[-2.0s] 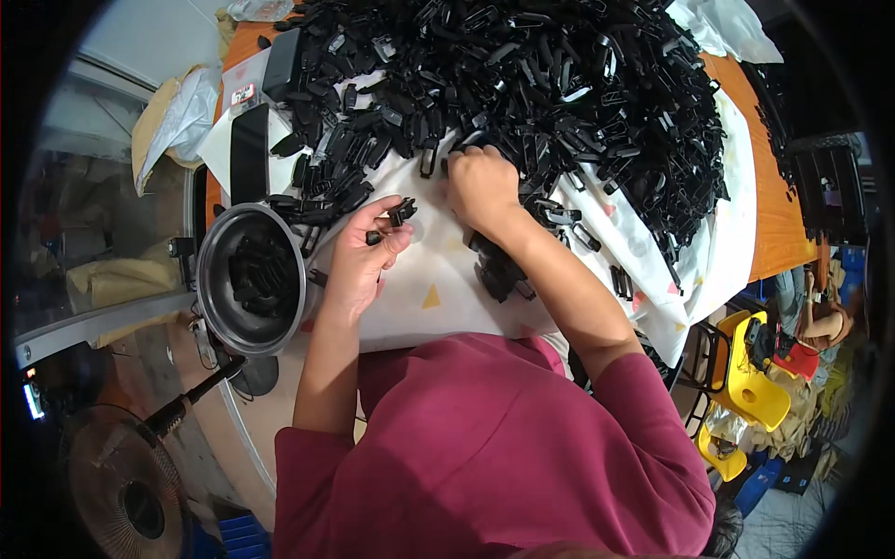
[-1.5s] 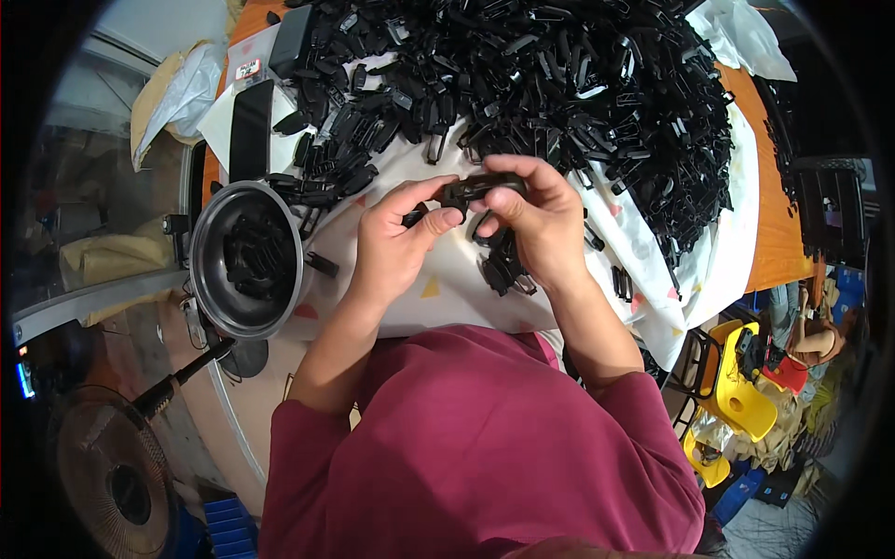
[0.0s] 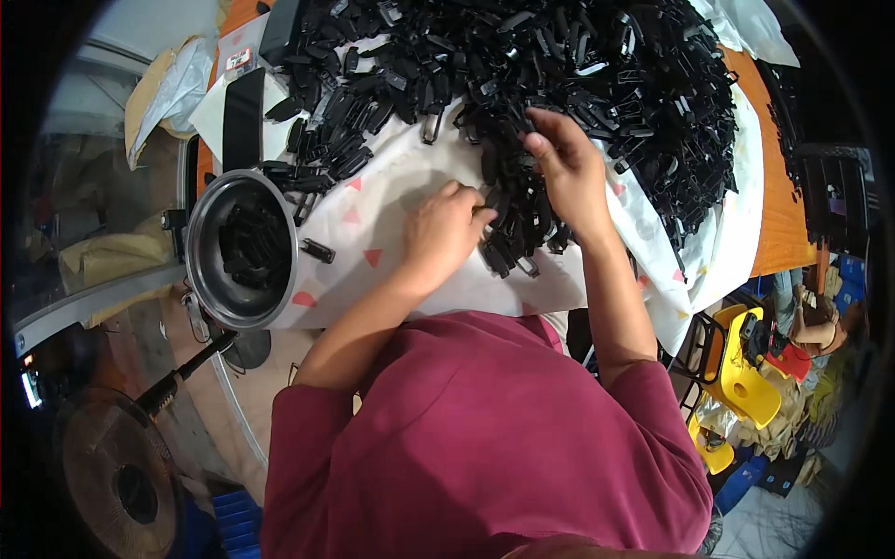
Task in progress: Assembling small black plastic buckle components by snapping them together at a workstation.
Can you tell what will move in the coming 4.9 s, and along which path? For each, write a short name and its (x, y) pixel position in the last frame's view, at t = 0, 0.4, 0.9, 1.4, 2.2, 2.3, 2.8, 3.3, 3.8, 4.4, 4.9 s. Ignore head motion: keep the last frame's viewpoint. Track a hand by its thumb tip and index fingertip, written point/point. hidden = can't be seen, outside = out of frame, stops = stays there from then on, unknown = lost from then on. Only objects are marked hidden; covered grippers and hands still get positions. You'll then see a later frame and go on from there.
black plastic buckle cover: hidden hidden (432, 208) (437, 214) (442, 269) (436, 275) hidden hidden hidden hidden hidden
black plastic buckle cover: (492, 203) (485, 203) (478, 196) (488, 202) (475, 221) (469, 228) (444, 228) (421, 228) (398, 229) (408, 206) (439, 242)
black plastic buckle frame: hidden (517, 186) (504, 200) (511, 204) hidden hidden hidden hidden hidden hidden hidden
black plastic buckle cover: hidden hidden hidden hidden hidden hidden hidden (461, 181) (418, 186) (450, 183) (463, 184)
left hand: (484, 211)/(470, 207) (484, 208)/(477, 210) (480, 218)/(474, 183) (497, 229)/(480, 185) (456, 213)/(468, 199) (445, 218)/(462, 209) (480, 178)/(464, 162) (442, 180)/(435, 175) (425, 190)/(420, 168) (455, 201)/(444, 165) (465, 202)/(460, 169)
right hand: (524, 142)/(523, 119) (523, 196)/(515, 168) (518, 209)/(514, 175) (523, 217)/(519, 187) (481, 244)/(483, 215) (473, 249)/(473, 227) (483, 131)/(476, 119) (499, 137)/(503, 121) (493, 202)/(496, 189) (495, 192)/(488, 161) (485, 213)/(484, 177)

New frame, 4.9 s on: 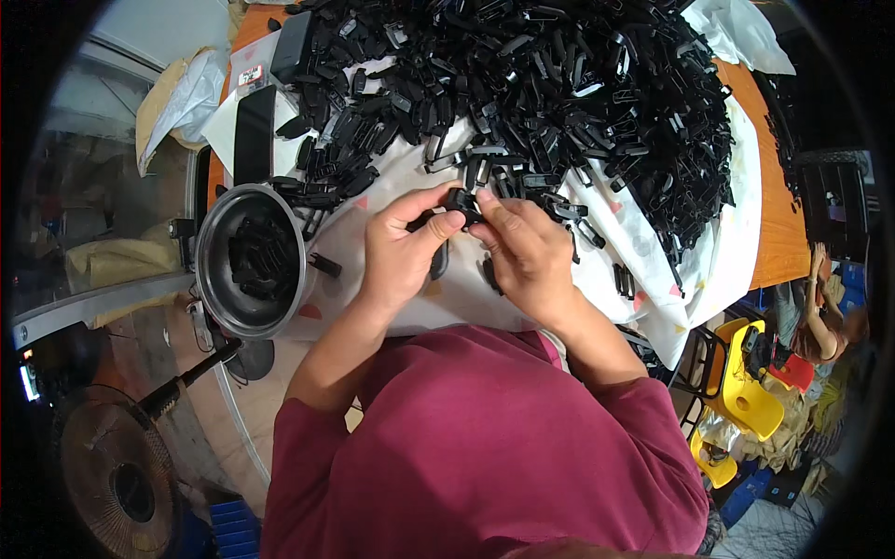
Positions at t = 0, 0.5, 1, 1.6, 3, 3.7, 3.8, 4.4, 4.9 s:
black plastic buckle cover: (438, 259) (377, 293) hidden hidden hidden hidden hidden hidden hidden
black plastic buckle cover: (460, 204) (404, 250) hidden hidden hidden hidden hidden hidden hidden
black plastic buckle cover: hidden hidden (365, 174) (427, 187) (453, 213) (443, 225) (441, 239) (456, 265) hidden
black plastic buckle frame: hidden (438, 164) (427, 171) (441, 188) hidden hidden hidden hidden hidden
left hand: (462, 221)/(457, 190) (373, 248)/(390, 230) (359, 192)/(350, 180) (429, 204)/(412, 180) (276, 119)/(240, 112) (434, 230)/(414, 186) (436, 252)/(428, 225) (454, 282)/(448, 247) (433, 160)/(416, 153)
right hand: (481, 231)/(479, 197) (411, 267)/(412, 228) (451, 179)/(448, 161) (463, 206)/(447, 169) (454, 233)/(460, 202) (449, 243)/(449, 215) (450, 256)/(446, 223) (466, 280)/(468, 248) (462, 207)/(468, 192)

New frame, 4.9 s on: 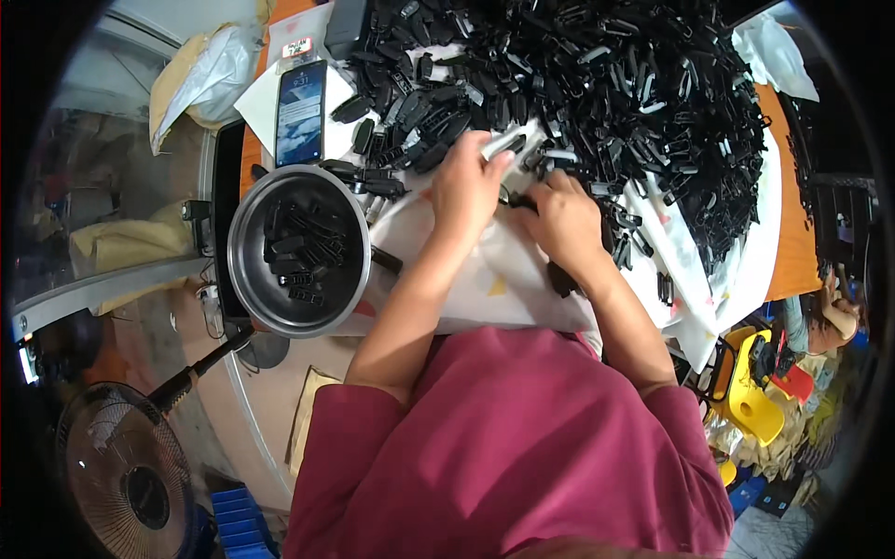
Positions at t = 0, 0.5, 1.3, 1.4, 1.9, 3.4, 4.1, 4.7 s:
black plastic buckle cover: hidden hidden (533, 288) (532, 284) hidden hidden (506, 295) (526, 286)
black plastic buckle cover: hidden (521, 208) (545, 216) (539, 215) (551, 217) (545, 220) (532, 240) (536, 225)
black plastic buckle frame: hidden hidden (566, 226) (558, 217) hidden hidden (554, 242) hidden
left hand: (503, 157)/(484, 148) (514, 220)/(522, 195) (536, 228)/(539, 220) (533, 227)/(537, 220) (545, 229)/(537, 209) (535, 226)/(525, 186) (537, 260)/(532, 228) (545, 241)/(540, 213)
right hand: (527, 207)/(533, 193) (572, 153)/(576, 130) (555, 247)/(570, 224) (561, 245)/(571, 215) (573, 220)/(576, 201) (570, 245)/(559, 221) (569, 254)/(562, 223) (557, 250)/(567, 218)

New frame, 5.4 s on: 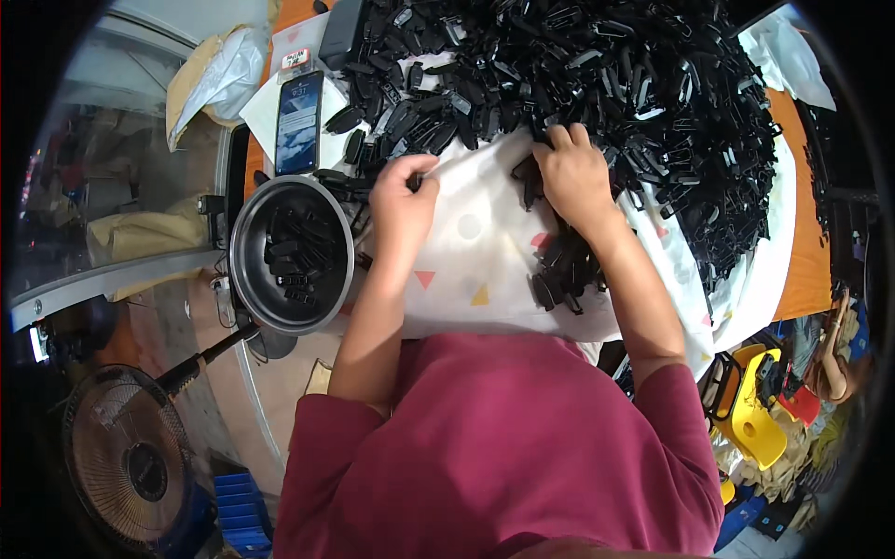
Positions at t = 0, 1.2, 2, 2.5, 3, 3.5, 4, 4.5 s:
black plastic buckle cover: (415, 180) (501, 231) (308, 244) hidden hidden hidden hidden hidden
black plastic buckle cover: hidden hidden hidden hidden (496, 214) (503, 227) (512, 243) hidden
black plastic buckle frame: hidden (522, 168) (522, 168) (520, 180) (524, 216) (526, 234) hidden hidden
left hand: (429, 171)/(426, 165) (502, 239)/(502, 217) (329, 239)/(316, 222) (414, 174)/(406, 167) (504, 236)/(490, 202) (504, 245)/(498, 213) (489, 236)/(497, 221) (425, 149)/(420, 145)
right hand: (548, 161)/(545, 154) (534, 225)/(531, 230) (515, 219)/(512, 199) (521, 179)/(516, 169) (534, 204)/(536, 211) (525, 217)/(527, 229) (520, 257)/(518, 244) (546, 203)/(533, 183)

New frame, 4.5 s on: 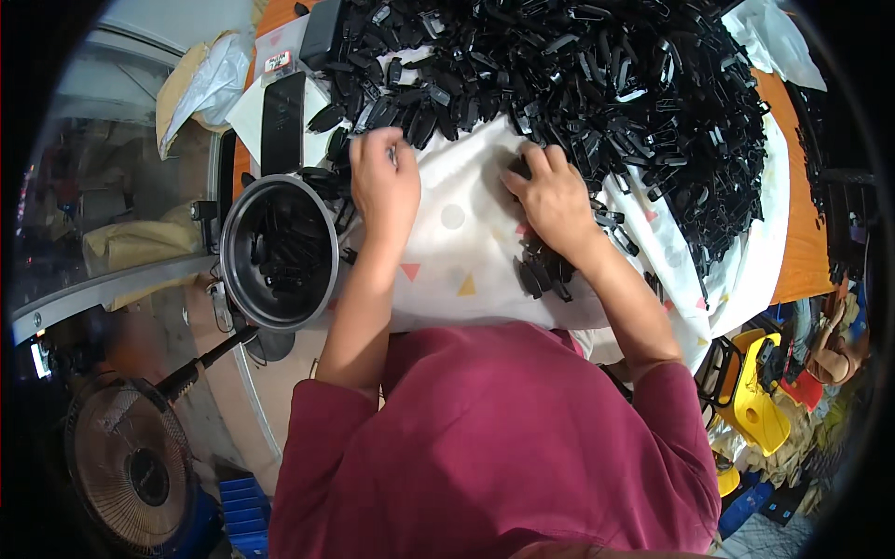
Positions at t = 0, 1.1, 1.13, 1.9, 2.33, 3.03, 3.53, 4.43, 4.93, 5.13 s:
black plastic buckle cover: hidden (454, 211) (455, 211) (457, 262) (461, 238) (432, 225) hidden hidden hidden hidden
black plastic buckle cover: (393, 154) (500, 197) (499, 196) (497, 227) (486, 202) (447, 209) hidden hidden (487, 260) (451, 278)
black plastic buckle cover: hidden hidden hidden hidden hidden hidden (427, 140) (495, 206) (490, 205) (477, 231)
black plastic buckle frame: hidden hidden hidden hidden hidden hidden (548, 159) (523, 204) hidden hidden
left hand: (402, 145)/(398, 141) (505, 218)/(500, 180) (505, 219)/(500, 181) (468, 213)/(481, 204) (455, 190)/(467, 174) (427, 180)/(435, 173) (427, 153)/(415, 146) (503, 229)/(498, 180) (495, 204)/(496, 179) (451, 225)/(471, 202)
right hand: (527, 192)/(513, 173) (533, 213)/(532, 179) (534, 213)/(534, 179) (492, 238)/(497, 226) (490, 210)/(488, 196) (526, 207)/(519, 187) (538, 176)/(540, 137) (548, 215)/(535, 188) (517, 228)/(514, 204) (497, 239)/(502, 209)

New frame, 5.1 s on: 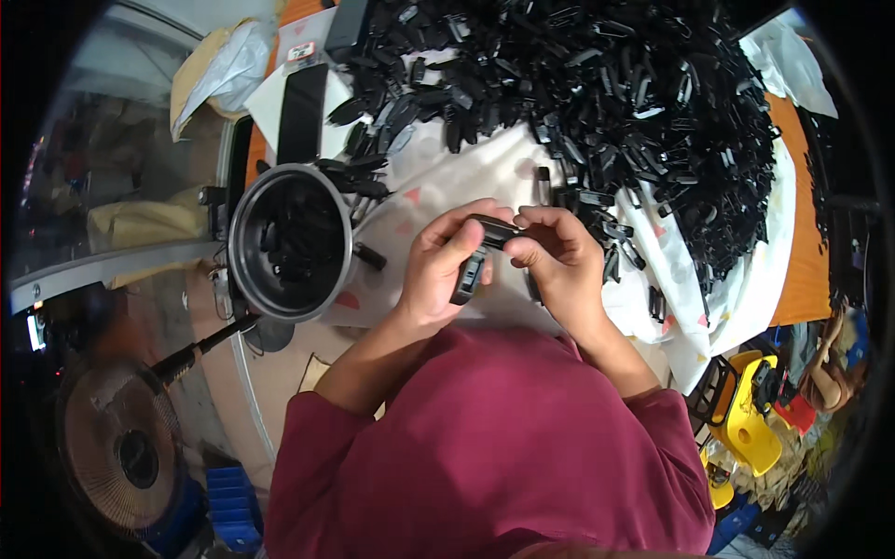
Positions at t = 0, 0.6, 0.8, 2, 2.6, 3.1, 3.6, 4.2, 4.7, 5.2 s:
black plastic buckle frame: (543, 186) (544, 179) (535, 179) (513, 217) hidden hidden hidden hidden hidden hidden
black plastic buckle cover: hidden hidden hidden hidden hidden (496, 178) (522, 205) (527, 202) hidden hidden
black plastic buckle frame: hidden hidden hidden hidden hidden (529, 168) (553, 210) hidden hidden hidden
left hand: (472, 224)/(492, 203) (365, 185)/(350, 158) (369, 165)/(357, 156) (497, 222)/(494, 182) (454, 130)/(442, 122) (484, 172)/(486, 162) (518, 217)/(521, 185) (524, 200)/(528, 180) (465, 136)/(449, 124) (464, 197)/(455, 191)
right hand: (514, 241)/(521, 213) (533, 195)/(555, 185) (536, 185)/(546, 162) (525, 235)/(522, 201) (563, 164)/(571, 149) (551, 165)/(538, 159) (564, 196)/(559, 199) (537, 212)/(535, 208) (553, 149)/(567, 143) (571, 160)/(580, 157)

